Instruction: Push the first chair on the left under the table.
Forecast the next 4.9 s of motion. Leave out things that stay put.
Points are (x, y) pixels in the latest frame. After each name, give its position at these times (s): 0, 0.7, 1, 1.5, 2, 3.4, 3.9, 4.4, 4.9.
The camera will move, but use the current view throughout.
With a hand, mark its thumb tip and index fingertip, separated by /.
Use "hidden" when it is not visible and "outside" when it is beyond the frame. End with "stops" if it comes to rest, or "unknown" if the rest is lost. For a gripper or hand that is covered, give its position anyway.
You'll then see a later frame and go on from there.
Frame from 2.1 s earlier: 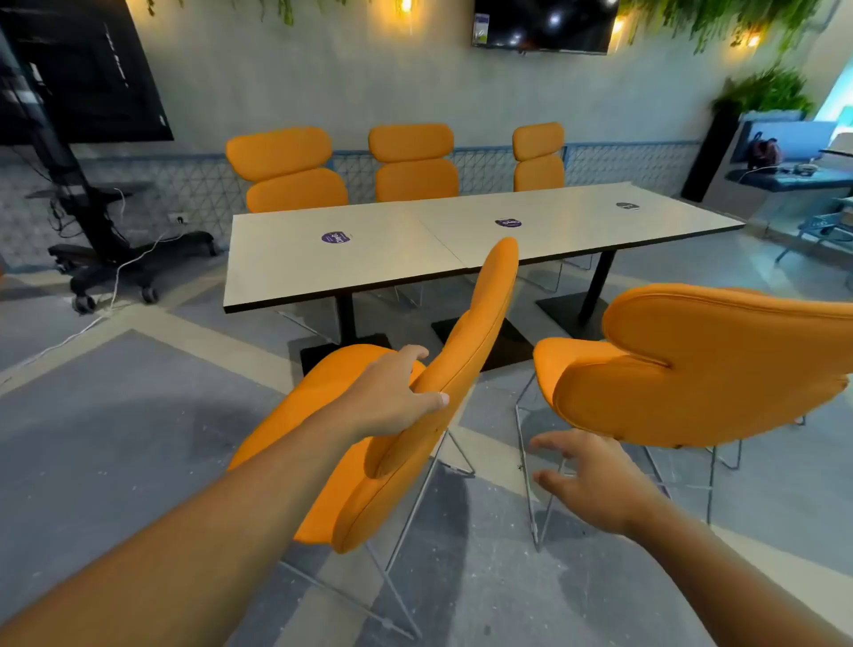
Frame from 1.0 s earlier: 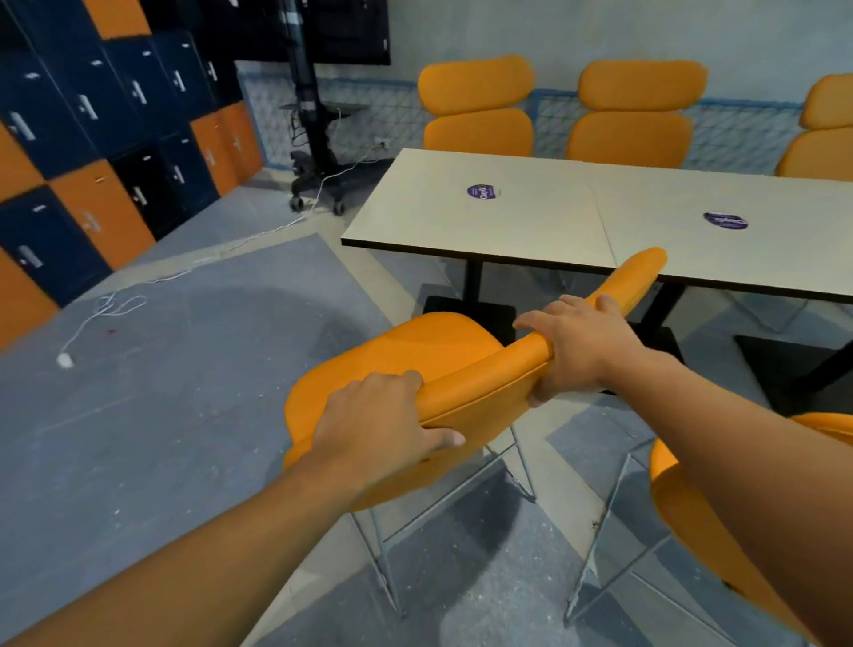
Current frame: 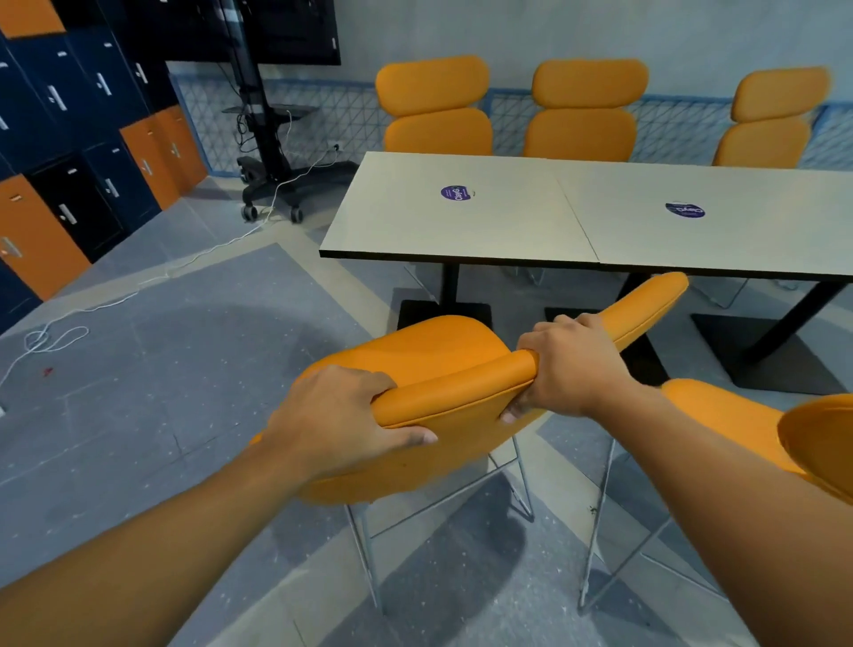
orange padded chair: (440, 427) (401, 404) (409, 380) (420, 350) (437, 331) (449, 331) (451, 332) (456, 346) (456, 346)
left hand: (435, 430)/(387, 412) (296, 374)/(312, 336) (308, 330)/(307, 306) (331, 272)/(320, 256) (356, 247)/(338, 234) (388, 223)/(365, 212) (362, 197)/(358, 199) (304, 182)/(303, 182) (225, 171)/(227, 170)
right hand: (492, 421)/(519, 373) (376, 397)/(437, 365) (375, 356)/(433, 328) (384, 300)/(434, 284) (401, 272)/(443, 254) (430, 243)/(463, 229) (434, 192)/(452, 213) (372, 181)/(377, 189) (282, 173)/(290, 178)

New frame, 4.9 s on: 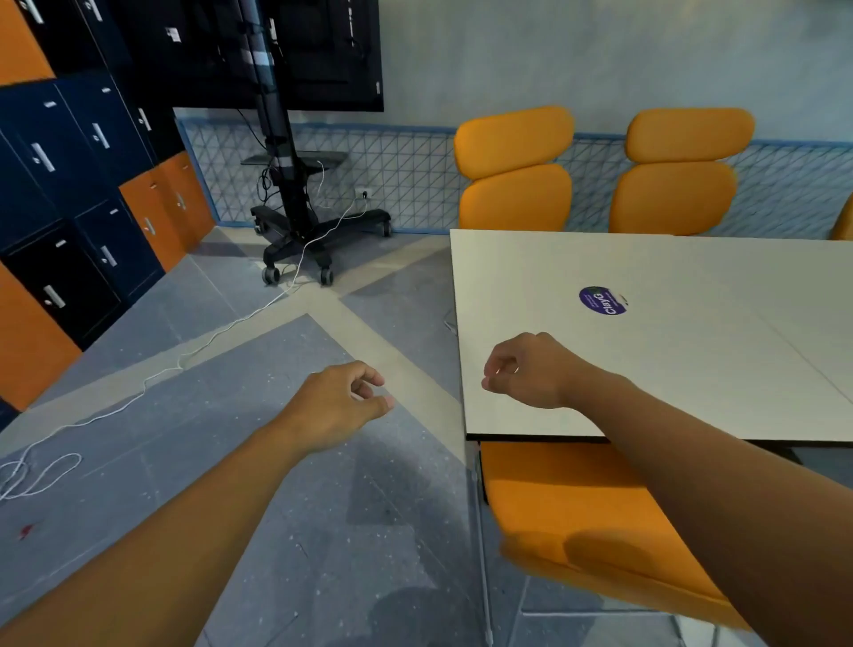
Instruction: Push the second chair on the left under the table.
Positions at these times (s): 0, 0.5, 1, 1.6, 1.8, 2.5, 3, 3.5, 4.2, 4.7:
left hand: (392, 396)/(384, 382) (340, 284)/(338, 279) (359, 212)/(358, 210) (370, 158)/(370, 158) (381, 139)/(381, 138) (445, 115)/(446, 115) (480, 115)/(483, 116) (501, 109)/(510, 107) (510, 119)/(527, 122) (508, 120)/(525, 121)
right hand: (481, 380)/(487, 381) (387, 293)/(392, 292) (386, 221)/(391, 221) (395, 160)/(402, 160) (404, 134)/(410, 133) (483, 104)/(499, 100) (496, 118)/(511, 124) (497, 119)/(503, 125) (498, 119)/(512, 127) (495, 124)/(503, 126)

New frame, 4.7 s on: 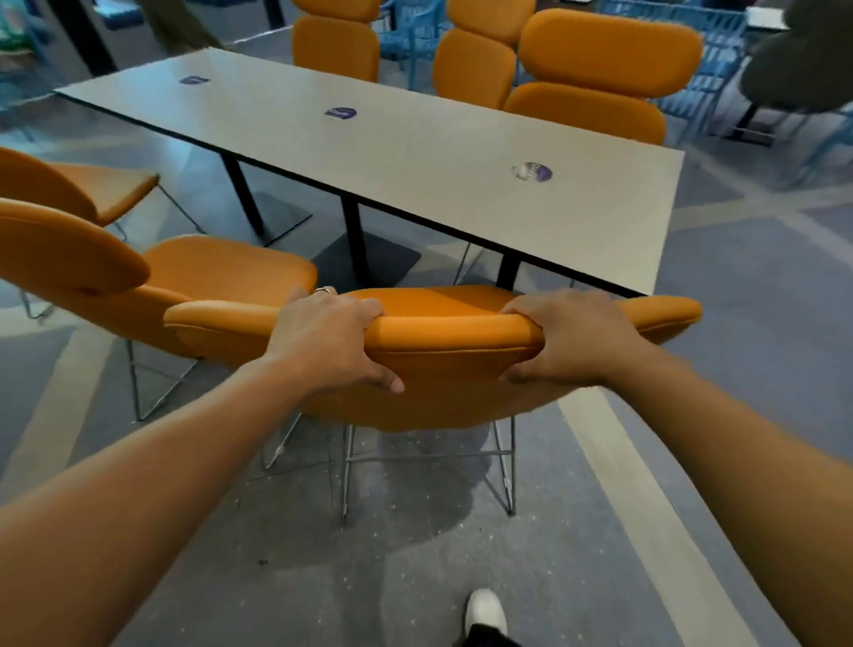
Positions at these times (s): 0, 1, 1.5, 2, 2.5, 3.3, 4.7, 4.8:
orange padded chair: (433, 374) (455, 415) (449, 408) (455, 362) (482, 354) (468, 366) stops
left hand: (413, 385)/(381, 331) (368, 433)/(328, 361) (353, 408)/(323, 338) (386, 311)/(363, 256) (446, 305)/(414, 253) (342, 312)/(349, 284) (365, 294)/(365, 271) (361, 304)/(361, 283)
right hand: (493, 375)/(497, 320) (536, 485)/(595, 455) (427, 456)/(495, 407) (443, 341)/(493, 313) (510, 328)/(553, 302) (477, 371)/(527, 351) (487, 354)/(524, 317) (492, 368)/(525, 332)

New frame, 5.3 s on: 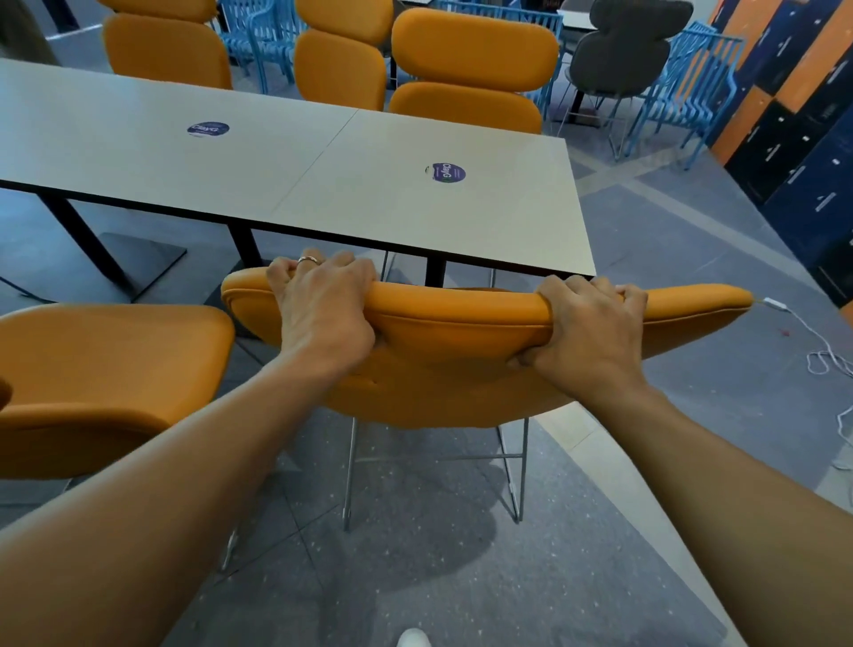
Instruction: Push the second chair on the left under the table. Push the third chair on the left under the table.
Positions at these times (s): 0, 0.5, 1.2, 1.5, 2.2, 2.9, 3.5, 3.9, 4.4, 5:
orange padded chair: (446, 367) (436, 331) (439, 305) (437, 306) stops
orange padded chair: (93, 394) (93, 394) (93, 394) (93, 394) (93, 394) (93, 394) (93, 394) outside outside outside
left hand: (370, 323)/(371, 294) (356, 267)/(355, 220) (374, 230)/(373, 191) (383, 235)/(378, 189) (289, 328)/(282, 310) outside outside outside outside outside
right hand: (508, 355)/(541, 304) (466, 289)/(498, 245) (476, 250)/(501, 214) (478, 254)/(502, 217) (332, 356)/(336, 336) outside outside outside outside outside

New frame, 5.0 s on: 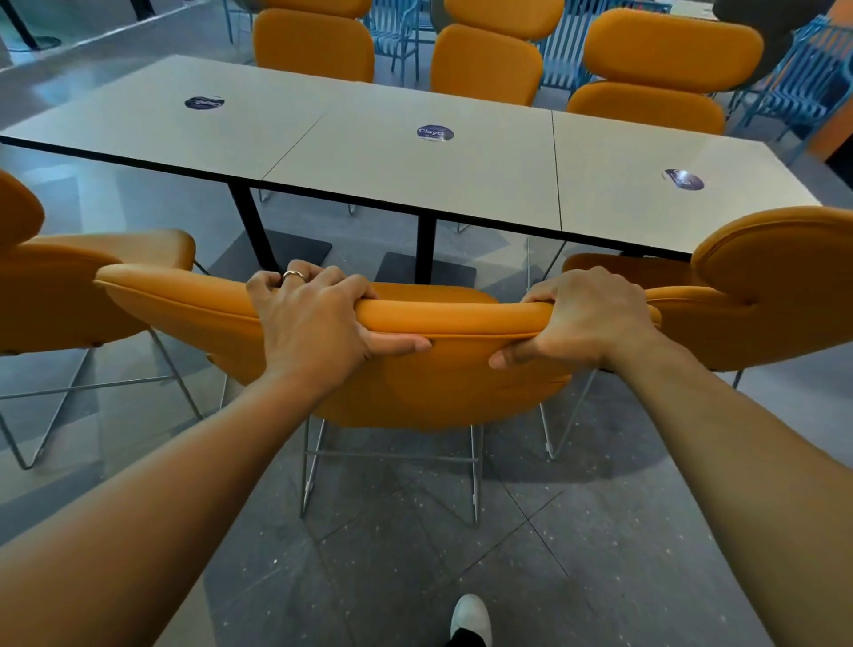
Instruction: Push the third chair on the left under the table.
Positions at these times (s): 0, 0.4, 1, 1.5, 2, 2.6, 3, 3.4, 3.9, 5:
orange padded chair: (407, 367) (417, 342) (435, 312) (444, 311) (440, 308) (423, 317) (419, 322) (413, 308) (427, 285) (428, 270)
left hand: (427, 333)/(371, 302) (438, 268)/(391, 249) (514, 217)/(458, 206) (523, 227)/(483, 201) (445, 222)/(403, 195) (391, 237)/(349, 214) (398, 249)/(349, 225) (370, 212)/(330, 189) (379, 190)/(345, 161) (389, 164)/(371, 140)
right hand: (489, 352)/(512, 313) (490, 294)/(517, 270) (547, 238)/(562, 218) (503, 246)/(523, 214) (482, 230)/(508, 206) (431, 246)/(468, 227) (439, 252)/(473, 230) (410, 226)/(447, 210) (413, 193)/(448, 178) (429, 182)/(459, 162)

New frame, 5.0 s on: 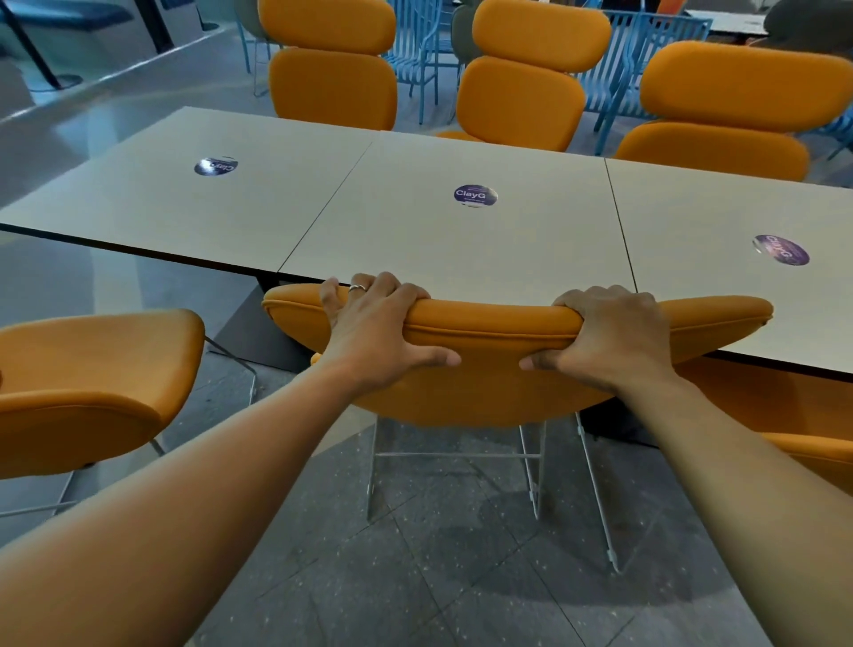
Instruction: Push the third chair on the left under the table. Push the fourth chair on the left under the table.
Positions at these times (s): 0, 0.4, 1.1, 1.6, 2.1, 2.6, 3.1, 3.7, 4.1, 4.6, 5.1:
orange padded chair: (473, 367) (470, 361) (469, 336) stops
orange padded chair: (80, 400) (80, 400) (80, 400) (80, 400) (80, 400) (80, 400) outside outside outside outside outside
left hand: (463, 347)/(431, 292) (439, 323)/(409, 290) (280, 361)/(280, 349) outside outside outside outside outside outside outside outside
right hand: (515, 355)/(550, 312) (493, 349)/(534, 313) (339, 334)/(336, 324) outside/(15, 461) outside outside outside outside outside outside outside

